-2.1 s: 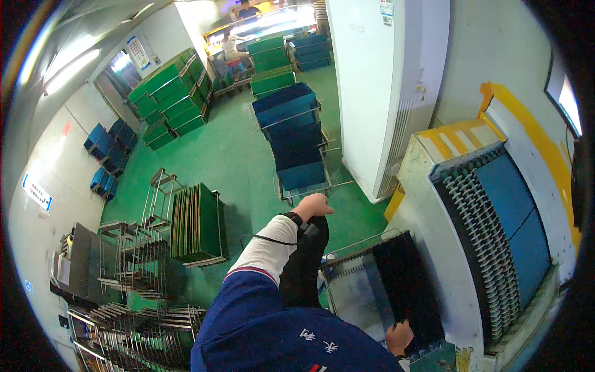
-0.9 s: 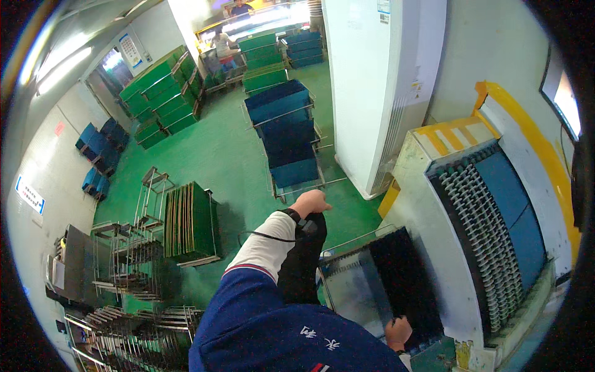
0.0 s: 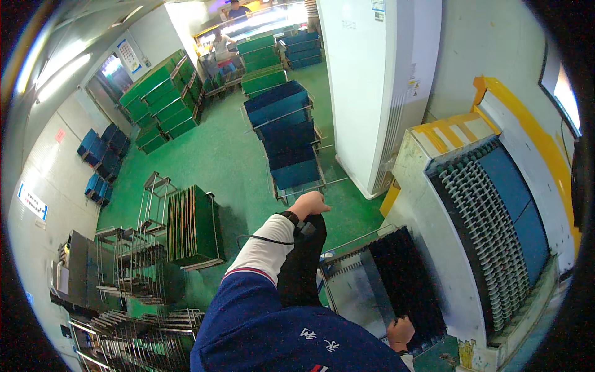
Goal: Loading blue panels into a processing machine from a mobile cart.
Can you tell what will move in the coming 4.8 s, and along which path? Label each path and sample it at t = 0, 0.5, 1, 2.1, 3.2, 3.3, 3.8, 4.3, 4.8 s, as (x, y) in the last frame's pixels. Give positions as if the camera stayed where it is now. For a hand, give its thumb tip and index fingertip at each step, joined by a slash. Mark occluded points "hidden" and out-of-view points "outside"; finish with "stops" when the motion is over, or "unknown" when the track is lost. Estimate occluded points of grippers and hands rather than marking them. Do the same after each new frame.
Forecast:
blue panel: hidden hidden hidden hidden hidden hidden hidden (406, 281) (455, 251)
left hand: (328, 210)/(319, 206) (329, 210)/(319, 207) (329, 210)/(319, 207) (328, 210)/(319, 207) (328, 210)/(320, 207) (327, 210)/(319, 207) (329, 209)/(320, 207) (328, 208)/(318, 206) (355, 217)/(354, 219)
right hand: (394, 321)/(397, 325) (394, 321)/(397, 324) (393, 321)/(397, 324) (395, 321)/(397, 325) (394, 322)/(397, 323) (393, 322)/(397, 324) (393, 324)/(398, 324) (425, 332)/(433, 333) (469, 287)/(466, 285)

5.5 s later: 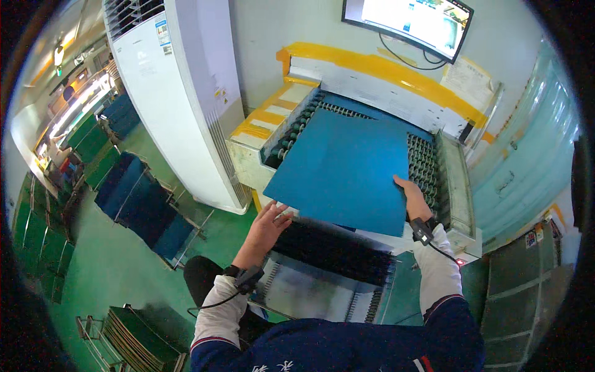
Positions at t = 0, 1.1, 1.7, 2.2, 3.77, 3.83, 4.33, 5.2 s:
blue panel: (351, 174) (405, 173) (402, 171) (403, 169) (401, 146) stops
blue panel: (297, 163) (346, 143) (346, 139) (347, 136) (319, 148) stops
left hand: (272, 207)/(277, 201) (334, 202)/(329, 173) (332, 196)/(328, 168) (332, 193)/(328, 168) (207, 239)/(203, 241) stops
right hand: (397, 176)/(392, 182) (401, 211)/(413, 196) (398, 205)/(410, 192) (399, 202)/(411, 188) (335, 279)/(335, 268) (339, 280)/(340, 271) (341, 275)/(345, 272) (338, 274)/(339, 268)

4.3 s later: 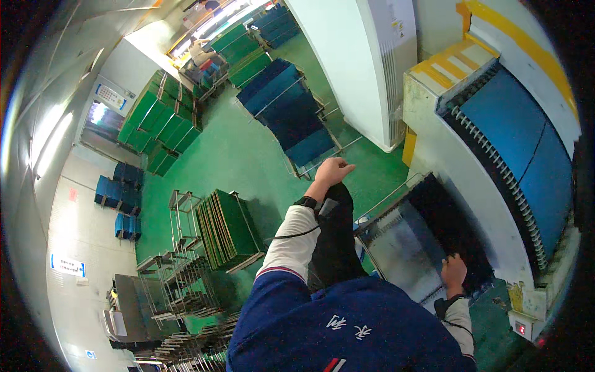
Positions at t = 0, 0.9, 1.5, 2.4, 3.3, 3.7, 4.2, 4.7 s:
blue panel: hidden hidden hidden hidden (475, 206) (509, 197) (465, 200) (477, 209)
left hand: (353, 168)/(345, 168) (350, 166)/(343, 167) (351, 167)/(341, 168) (354, 166)/(346, 165) (357, 162)/(347, 165) (358, 163)/(355, 164) (375, 212)/(387, 207) (377, 211)/(382, 200)
right hand: (445, 261)/(450, 260) (444, 259)/(448, 254) (444, 257)/(449, 256) (443, 257)/(448, 257) (511, 257)/(523, 247) (540, 243)/(538, 239) (495, 225)/(490, 221) (506, 261)/(499, 254)

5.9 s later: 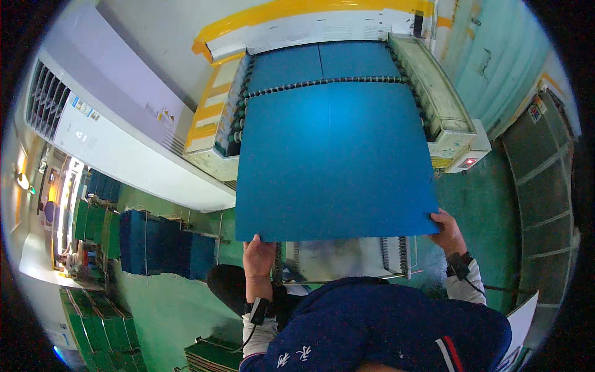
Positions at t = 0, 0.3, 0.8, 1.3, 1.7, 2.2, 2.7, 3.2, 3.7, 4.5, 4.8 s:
blue panel: (379, 153) (384, 148) (383, 143) (386, 139) (384, 135) (382, 130) (383, 126) (381, 123) (381, 119) (380, 111) (379, 110)
blue panel: (284, 158) (288, 155) (286, 148) (288, 145) (289, 141) (287, 136) (289, 133) (288, 130) (288, 126) (289, 119) (289, 118)
left hand: (258, 237)/(252, 224) (260, 233)/(254, 222) (256, 223)/(253, 213) (253, 216)/(250, 207) (254, 211)/(251, 202) (254, 207)/(250, 198) (255, 201)/(252, 193) (254, 199)/(251, 192) (254, 194)/(251, 186) (252, 188)/(250, 179) (249, 190)/(247, 181)
right hand: (433, 215)/(425, 209) (437, 212)/(428, 210) (423, 202)/(418, 203) (423, 196)/(421, 195) (421, 192)/(418, 191) (419, 187)/(416, 186) (417, 184)/(414, 180) (416, 178)/(414, 178) (416, 174)/(412, 173) (414, 166)/(411, 166) (414, 163)/(412, 165)

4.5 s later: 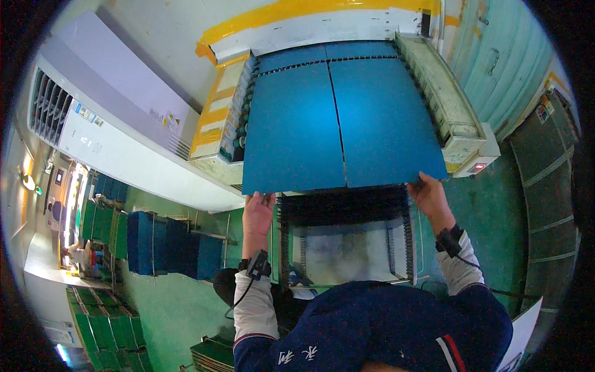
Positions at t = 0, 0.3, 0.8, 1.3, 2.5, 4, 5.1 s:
blue panel: (387, 119) (386, 118) (387, 112) (384, 110) (356, 108) stops
blue panel: (294, 126) (294, 125) (293, 120) (291, 119) (277, 119) stops
left hand: (257, 194)/(255, 185) (254, 196)/(252, 188) (251, 192)/(250, 183) (248, 187)/(247, 179) (216, 267)/(214, 265) (237, 266)/(233, 269) (254, 311)/(258, 303)
right hand: (422, 173)/(419, 172) (421, 169)/(419, 171) (419, 164)/(416, 165) (418, 156)/(415, 159) (365, 238)/(359, 224) (364, 219)/(367, 213) (368, 216)/(372, 209)

